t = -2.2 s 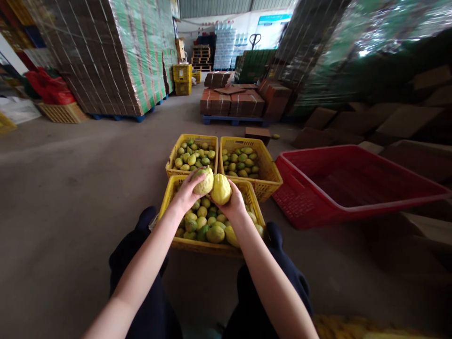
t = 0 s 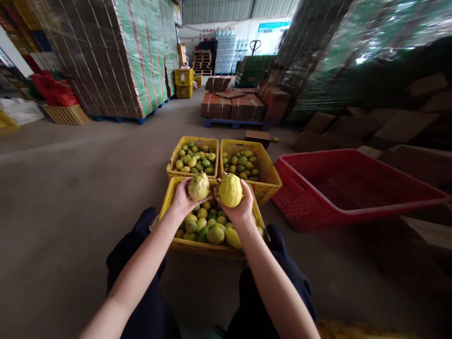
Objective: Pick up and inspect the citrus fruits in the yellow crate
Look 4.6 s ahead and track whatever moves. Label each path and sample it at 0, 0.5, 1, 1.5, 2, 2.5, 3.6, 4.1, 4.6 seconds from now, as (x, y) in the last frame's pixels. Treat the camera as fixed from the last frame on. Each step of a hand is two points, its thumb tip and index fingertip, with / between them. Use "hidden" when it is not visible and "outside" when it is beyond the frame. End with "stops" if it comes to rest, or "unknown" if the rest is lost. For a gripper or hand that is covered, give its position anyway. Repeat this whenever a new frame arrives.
blemished greenish-yellow citrus: (198, 187) (194, 182) (207, 184) (205, 185) (204, 186) (201, 194) (206, 149) hidden hidden
large bumpy yellow citrus: (230, 190) (225, 190) (231, 189) (231, 191) (229, 192) (226, 195) (267, 198) (250, 201) (218, 235)
left hand: (193, 176)/(202, 174) (187, 177)/(193, 167) (199, 177)/(205, 166) (199, 178)/(207, 169) (197, 179)/(205, 171) (195, 187)/(202, 181) (188, 163)/(196, 162) (198, 209)/(204, 211) (189, 201)/(195, 201)
right hand: (237, 178)/(227, 174) (229, 182)/(222, 177) (242, 178)/(236, 169) (243, 181)/(235, 170) (238, 182)/(232, 173) (234, 186)/(229, 176) (277, 193)/(271, 180) (257, 193)/(251, 187) (225, 211)/(228, 207)

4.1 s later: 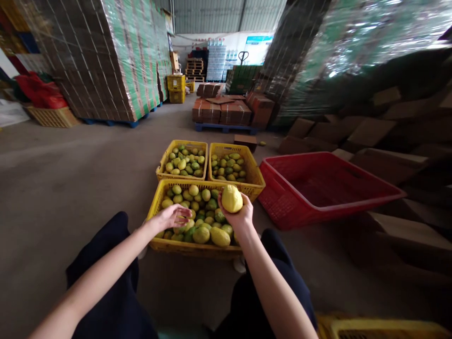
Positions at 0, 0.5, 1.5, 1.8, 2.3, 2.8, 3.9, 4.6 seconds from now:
large bumpy yellow citrus: (232, 199) (202, 232) hidden hidden hidden hidden hidden hidden
yellow citrus with green end: (201, 235) (201, 235) (201, 235) (198, 234) (197, 202) (169, 207) (163, 205) (174, 198)
large ridged yellow citrus: (220, 237) (220, 237) (220, 237) (220, 237) (220, 237) (220, 237) (195, 200) (190, 199)
left hand: (184, 208)/(189, 210) (175, 201)/(180, 201) (170, 230)/(169, 227) (171, 228)/(170, 225) (179, 202)/(192, 217) (165, 196)/(178, 195) (160, 194)/(169, 194) (168, 182)/(179, 183)
right hand: (237, 191)/(233, 186) (209, 209)/(212, 206) (201, 212)/(200, 211) (201, 241)/(200, 231) (197, 198)/(201, 203) (198, 205)/(203, 204) (192, 204)/(197, 195) (185, 195)/(189, 189)

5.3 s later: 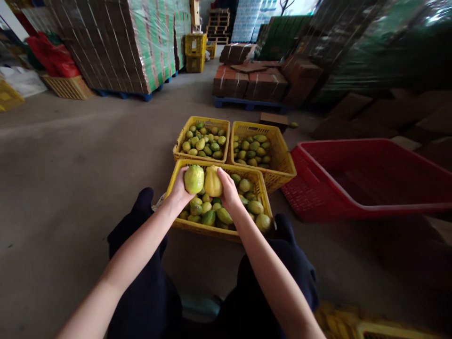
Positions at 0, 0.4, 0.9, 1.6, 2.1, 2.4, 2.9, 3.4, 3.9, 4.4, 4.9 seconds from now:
yellow citrus with green end: (194, 179) (200, 176) (199, 181) (197, 176) (196, 176) (193, 173) (195, 167) (198, 169) (201, 170) (201, 170) (206, 166)
large ridged yellow citrus: (213, 182) (214, 183) (216, 183) (218, 181) (220, 182) (218, 182) (217, 181) (220, 178) (219, 178) (220, 177) (229, 168)
left hand: (191, 166)/(192, 167) (202, 165)/(202, 164) (196, 166)/(201, 168) (192, 164)/(197, 166) (192, 166)/(197, 161) (188, 166)/(199, 164) (189, 165)/(200, 163) (189, 162)/(204, 166) (194, 160)/(206, 167) (197, 160)/(204, 165) (215, 177)/(204, 157)
right hand: (216, 167)/(212, 172) (213, 169)/(215, 172) (219, 166)/(214, 173) (221, 172)/(218, 172) (222, 173)/(220, 172) (221, 168)/(215, 171) (222, 172)/(218, 172) (225, 167)/(218, 169) (223, 170)/(216, 169) (223, 167)/(217, 169) (217, 174)/(232, 157)

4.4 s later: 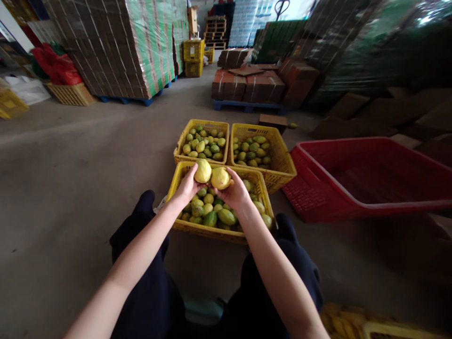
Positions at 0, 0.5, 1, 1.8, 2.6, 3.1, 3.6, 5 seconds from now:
yellow citrus with green end: (202, 171) (207, 167) (212, 174) (213, 174) (202, 176) (200, 174) (200, 175) (196, 177)
large ridged yellow citrus: (220, 178) (229, 168) (235, 170) (235, 171) (222, 181) (221, 180) hidden (223, 184)
left hand: (197, 161)/(204, 166) (216, 177)/(205, 159) (214, 180)/(214, 159) (206, 180)/(216, 161) (198, 161)/(205, 165) (195, 162)/(205, 168) (195, 162)/(203, 164) (190, 164)/(200, 163)
right hand: (223, 168)/(217, 170) (218, 175)/(231, 158) (225, 176)/(238, 158) (225, 177)/(238, 160) (221, 168)/(224, 168) (222, 166)/(213, 175) unknown

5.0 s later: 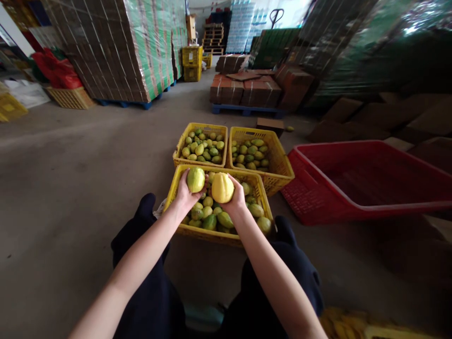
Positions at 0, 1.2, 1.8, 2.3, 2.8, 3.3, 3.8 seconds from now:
yellow citrus with green end: (196, 180) (196, 179) (197, 189) (199, 186) (198, 180) stops
large ridged yellow citrus: (222, 187) (227, 183) (231, 194) (232, 189) (224, 183) stops
left hand: (190, 168)/(199, 166) (191, 170)/(201, 166) (196, 172)/(210, 173) (197, 172)/(208, 170) (192, 169)/(201, 169) (190, 165)/(197, 165) (191, 168)/(198, 169)
right hand: (224, 173)/(222, 176) (234, 175)/(226, 173) (236, 175)/(225, 179) (236, 172)/(226, 174) (228, 174)/(224, 174) stops

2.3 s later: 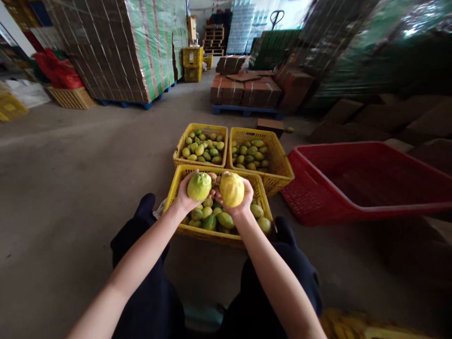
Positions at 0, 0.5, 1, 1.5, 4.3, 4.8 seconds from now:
large ridged yellow citrus: (232, 189) (224, 184) (226, 183) (226, 184) (233, 217) (260, 154)
left hand: (197, 172)/(208, 170) (192, 169)/(201, 169) (190, 165)/(197, 165) (191, 168)/(198, 169) unknown
right hand: (236, 172)/(226, 174) (228, 174)/(223, 174) (228, 171)/(224, 172) (227, 173)/(226, 173) (232, 206)/(230, 211) (273, 168)/(263, 170)

